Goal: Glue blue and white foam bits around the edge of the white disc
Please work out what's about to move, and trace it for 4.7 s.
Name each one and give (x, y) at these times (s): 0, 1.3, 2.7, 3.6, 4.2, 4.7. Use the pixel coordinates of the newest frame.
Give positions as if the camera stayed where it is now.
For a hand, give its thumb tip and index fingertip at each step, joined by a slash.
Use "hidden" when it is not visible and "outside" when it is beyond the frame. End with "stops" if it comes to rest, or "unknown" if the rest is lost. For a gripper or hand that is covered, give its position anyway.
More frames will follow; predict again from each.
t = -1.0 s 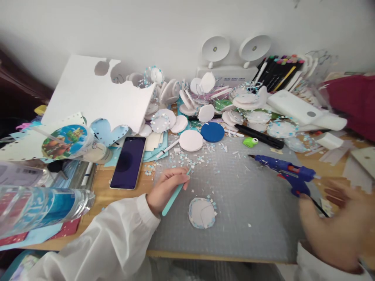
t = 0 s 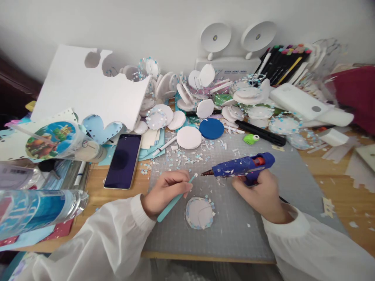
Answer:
teal tweezers: (174, 202) (175, 202) (177, 204) (238, 169) (228, 172) (224, 173)
blue hot glue gun: (243, 167) (240, 167) (292, 170) stops
tiny white foam bit: (196, 175) (197, 176) (191, 169) (204, 166) (206, 192) (204, 193)
left hand: (193, 185)/(182, 200) (194, 186)/(184, 201) (188, 178)/(191, 193) (191, 176)/(195, 190) (196, 196)/(195, 202) (196, 195)/(194, 201)

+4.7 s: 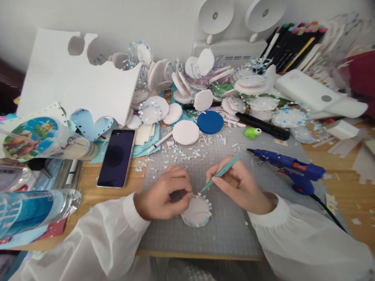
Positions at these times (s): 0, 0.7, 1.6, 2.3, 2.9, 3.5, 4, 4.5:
teal tweezers: (220, 173) (217, 175) (217, 174) (253, 170) (231, 165) (223, 182) (217, 191) (224, 185)
left hand: (191, 195)/(189, 201) (191, 195)/(189, 202) (192, 194)/(192, 201) (194, 193)/(194, 198) (171, 163)/(167, 176) (164, 163)/(152, 185) (167, 161)/(157, 184) (173, 162)/(163, 183)
right hand: (215, 179)/(220, 176) (213, 181)/(216, 176) (213, 179)/(217, 173) (231, 164)/(239, 163) (220, 164)/(223, 164) (211, 187)/(214, 183) (208, 195)/(208, 193) (214, 185)/(215, 186)

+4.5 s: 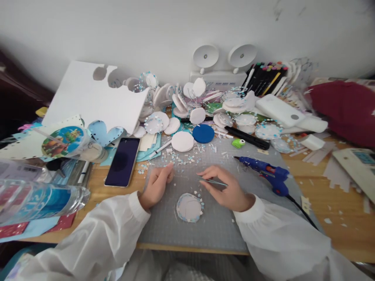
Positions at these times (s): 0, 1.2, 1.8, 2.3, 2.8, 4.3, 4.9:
teal tweezers: (212, 182) (217, 166) (209, 163) (207, 166) (212, 161) (220, 158) (209, 167)
tiny light blue foam bit: hidden hidden hidden hidden (187, 160) (199, 155) (185, 166)
left hand: (172, 163)/(163, 181) (172, 164)/(163, 182) (172, 164)/(162, 183) (172, 165)/(162, 183) (176, 166)/(174, 175) (167, 156)/(170, 160) (182, 174)/(182, 164)
right hand: (204, 183)/(205, 183) (207, 166)/(209, 165) (200, 163)/(201, 162) (199, 165)/(200, 164) (205, 160)/(208, 161) (217, 157)/(222, 160) (207, 167)/(211, 167)

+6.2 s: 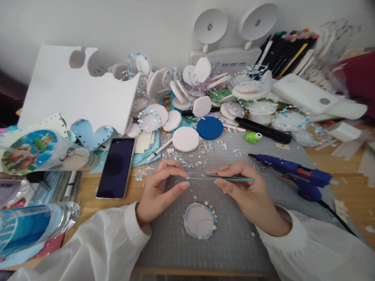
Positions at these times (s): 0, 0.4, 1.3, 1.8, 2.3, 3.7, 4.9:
teal tweezers: (222, 179) (226, 172) (221, 174) (217, 178) (220, 174) (233, 190) (232, 189)
tiny light blue foam bit: (187, 179) hidden hidden hidden hidden hidden (194, 187)
left hand: (187, 184)/(190, 179) (184, 177)/(187, 177) (177, 174)/(183, 170) (187, 183)/(191, 179) (175, 171)/(179, 177) (187, 185)/(191, 184) (191, 189)/(193, 191)
right hand: (216, 180)/(222, 180) (219, 175)/(223, 173) (219, 173)/(221, 173) (214, 179)/(217, 178) (220, 172)/(221, 173) (225, 192)/(227, 195) (222, 191)/(228, 192)

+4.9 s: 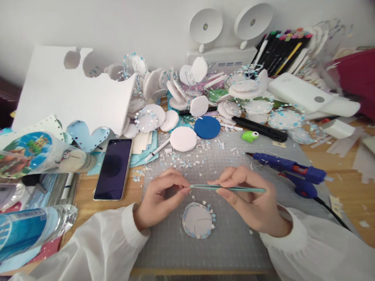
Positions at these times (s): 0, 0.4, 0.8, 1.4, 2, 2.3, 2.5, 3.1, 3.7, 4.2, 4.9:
teal tweezers: (229, 188) (229, 188) (236, 178) (261, 237) outside (148, 273) (159, 226) (173, 208) stops
blue hot glue gun: (294, 171) (294, 171) (294, 171) (294, 171) (294, 171) (294, 171) (294, 171) (254, 156) (238, 166) (239, 167) (254, 162)
tiny light blue foam bit: (191, 187) (191, 188) (197, 180) (214, 193) (180, 235) (154, 207) (169, 185) (192, 174) (194, 177) stops
left hand: (189, 189)/(190, 191) (190, 191)/(192, 192) (189, 185)/(190, 189) (171, 220)/(181, 210) (188, 275)/outside (156, 228)/(151, 252) (164, 199)/(162, 216) (189, 187)/(176, 199) (188, 189)/(177, 203) (188, 190)/(178, 203) (191, 191)/(179, 204)
right hand: (219, 190)/(224, 191) (220, 189)/(226, 191) (228, 179)/(234, 180) (236, 220)/(241, 238) outside (311, 210)/(370, 209) (282, 186)/(301, 177) (240, 169)/(256, 171) (234, 176)/(243, 180) (235, 176)/(243, 179) (241, 169)/(252, 166)

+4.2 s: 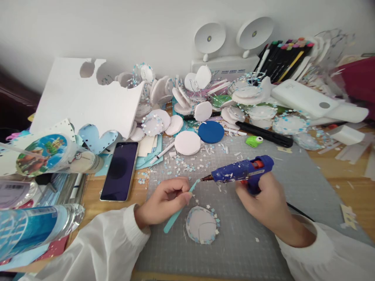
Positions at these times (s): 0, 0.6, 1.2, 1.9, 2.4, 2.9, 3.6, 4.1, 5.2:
teal tweezers: (179, 209) (180, 210) (173, 219) (237, 271) (240, 176) (226, 178) stops
blue hot glue gun: (243, 171) (258, 166) (315, 177) stops
tiny light blue foam bit: (199, 180) (197, 181) hidden hidden (210, 191) (206, 194) (204, 197) stops
left hand: (192, 192)/(182, 205) (195, 193)/(183, 206) (181, 187)/(179, 203) (219, 200)/(207, 225) (193, 207)/(187, 215) (195, 199)/(184, 207) (196, 198)/(184, 207) stops
right hand: (240, 180)/(248, 183) (246, 173)/(257, 171) (317, 190)/(356, 183) (235, 239)/(218, 231) (234, 176)/(235, 178) (223, 173)/(223, 178) (221, 176)/(222, 180) (223, 174)/(224, 180) (220, 179)/(223, 182)

